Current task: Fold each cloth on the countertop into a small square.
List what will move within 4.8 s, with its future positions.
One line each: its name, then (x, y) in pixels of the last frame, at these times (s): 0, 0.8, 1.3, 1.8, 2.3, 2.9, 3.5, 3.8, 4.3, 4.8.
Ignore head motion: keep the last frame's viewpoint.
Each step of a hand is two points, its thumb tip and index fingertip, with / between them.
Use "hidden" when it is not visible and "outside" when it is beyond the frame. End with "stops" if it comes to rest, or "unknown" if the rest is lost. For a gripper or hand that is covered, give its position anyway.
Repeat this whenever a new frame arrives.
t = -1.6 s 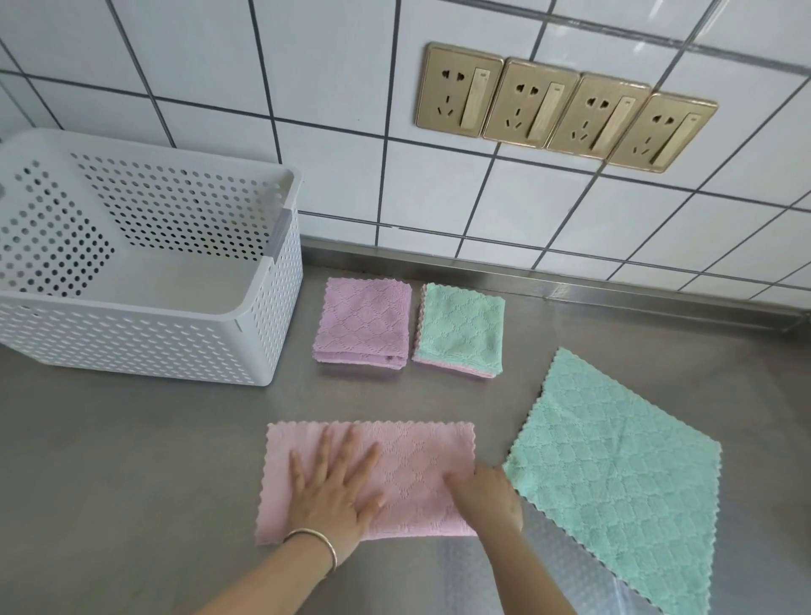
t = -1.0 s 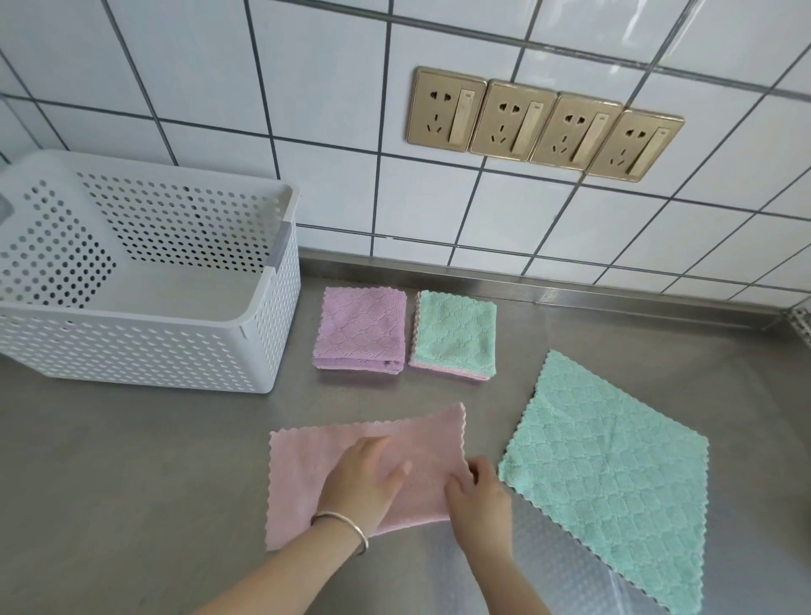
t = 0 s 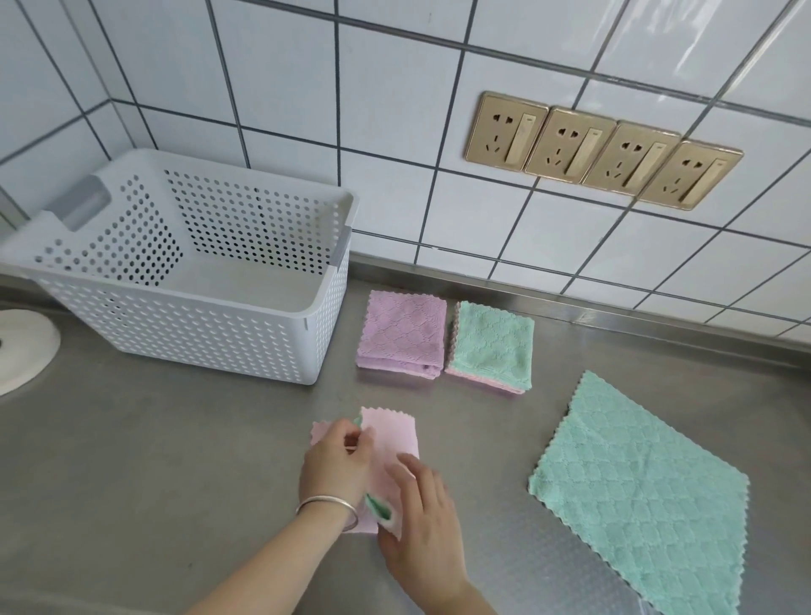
pink cloth: (378, 467) (354, 472) (355, 472) (383, 417) (406, 326) stops
green and pink two-sided cloth: (646, 495) (646, 495) (646, 495) (646, 495) (646, 495) (625, 501) (529, 541) (442, 527) (405, 518) (409, 497)
left hand: (368, 427)/(365, 443) (314, 440)/(303, 426) (317, 457)/(300, 456) (347, 411)/(331, 402) (392, 328)/(380, 299) (470, 426)/(463, 393) (460, 478)/(478, 464) (357, 493)/(375, 483) (336, 607)/(353, 539) (296, 523)/(322, 520)
right hand: (385, 515)/(387, 466) (367, 559)/(363, 476) (373, 511)/(381, 481) (420, 429)/(422, 437) (440, 334)/(441, 341) (525, 484)/(546, 471) (443, 544)/(457, 551) (351, 614)/(356, 580) (312, 601)/(305, 602) (385, 559)/(369, 564)

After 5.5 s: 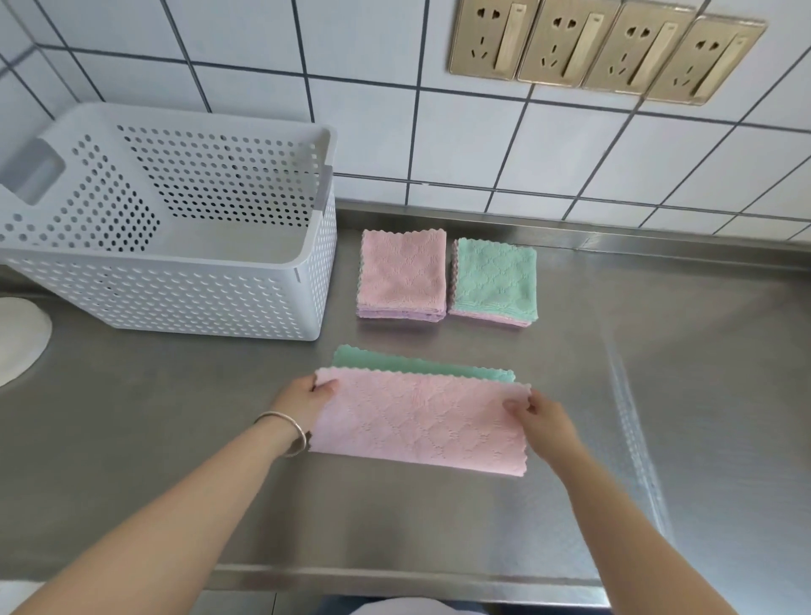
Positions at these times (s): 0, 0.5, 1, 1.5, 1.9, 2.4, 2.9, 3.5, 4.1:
green and pink two-sided cloth: (421, 416) (418, 412) (421, 408) (413, 406) (391, 395) (380, 392) (400, 395) (373, 394) (375, 398)
left hand: (334, 384)/(338, 385) (346, 357)/(336, 362) (352, 364)/(332, 356) (433, 425)/(432, 373) (485, 380)/(493, 377) (487, 374)/(478, 372) (416, 353)/(408, 364) (330, 365)/(325, 359) (341, 387)/(318, 385)
right hand: (510, 405)/(506, 408) (509, 386)/(512, 389) (517, 387)/(530, 387) (508, 443)/(505, 454) (489, 415)/(493, 412) (456, 413)/(463, 404) (425, 440)/(431, 383) (405, 430)/(393, 377) (414, 391)/(429, 387)

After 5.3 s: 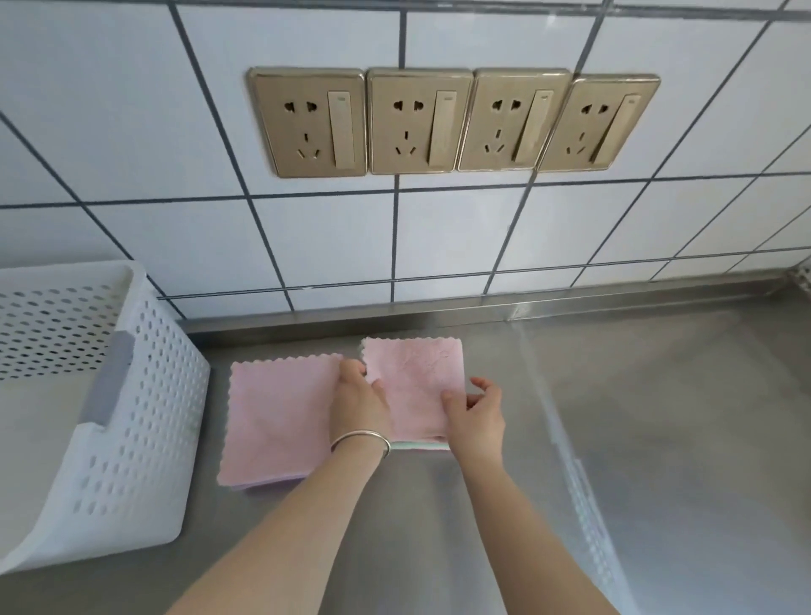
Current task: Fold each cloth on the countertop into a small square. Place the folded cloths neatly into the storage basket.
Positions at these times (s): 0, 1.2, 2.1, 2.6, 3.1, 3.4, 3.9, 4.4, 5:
pink cloth: (281, 417) (281, 417) (281, 417) (281, 417) (281, 417) (281, 417) (281, 417) (281, 417) (298, 420)
green and pink two-sided cloth: (413, 387) (444, 407) outside outside outside outside outside stops
stack of folded green and pink cloths: (418, 445) (446, 485) (97, 495) outside outside outside outside stops
left hand: (370, 379)/(360, 372) (422, 384)/(388, 396) outside unknown
right hand: (453, 391)/(473, 376) (481, 377)/(483, 401) outside outside (48, 398)/(63, 409) (40, 392)/(72, 400) outside/(10, 395) outside (323, 393)/(347, 401)

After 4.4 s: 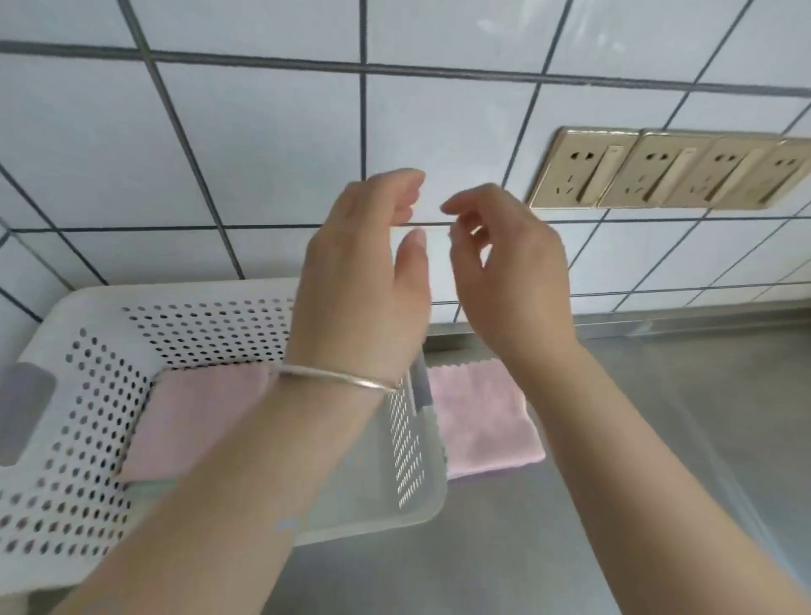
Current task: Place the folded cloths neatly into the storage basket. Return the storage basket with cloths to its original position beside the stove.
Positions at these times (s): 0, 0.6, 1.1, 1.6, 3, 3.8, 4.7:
pink cloth: (482, 416) (482, 417) (537, 396) (415, 289) (318, 417) (311, 415) (311, 415)
stack of folded purple cloths: hidden hidden (561, 461) hidden (314, 471) hidden (307, 483)
white perforated storage basket: (215, 425) (215, 425) (215, 425) (215, 425) (215, 425) (215, 425) (258, 428)
left hand: (409, 224)/(424, 169) (470, 420)/(418, 418) (500, 385)/(485, 406) (347, 271)/(340, 299) (294, 412)/(282, 368) (298, 467)/(292, 386) (46, 425)/(36, 389)
right hand: (463, 221)/(444, 201) (506, 393)/(513, 402) (561, 370)/(550, 394) (461, 252)/(443, 284) (353, 396)/(359, 394) (328, 481)/(333, 388) (410, 362)/(424, 340)

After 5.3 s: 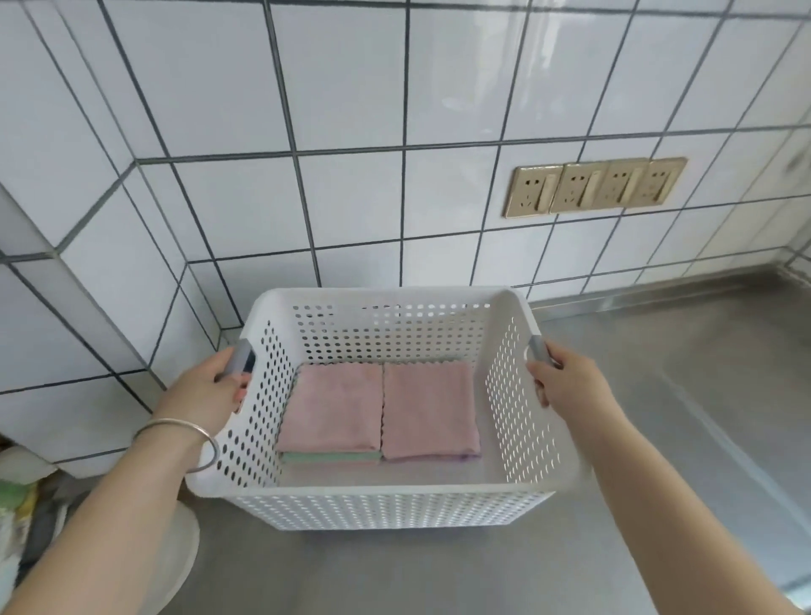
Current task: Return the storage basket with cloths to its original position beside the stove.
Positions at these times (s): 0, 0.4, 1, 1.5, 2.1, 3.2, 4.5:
white perforated storage basket: (387, 408) (423, 596) hidden hidden hidden hidden hidden
left hand: (236, 369)/(257, 343) (292, 440)/(305, 457) outside unknown
right hand: (535, 366)/(526, 369) outside unknown

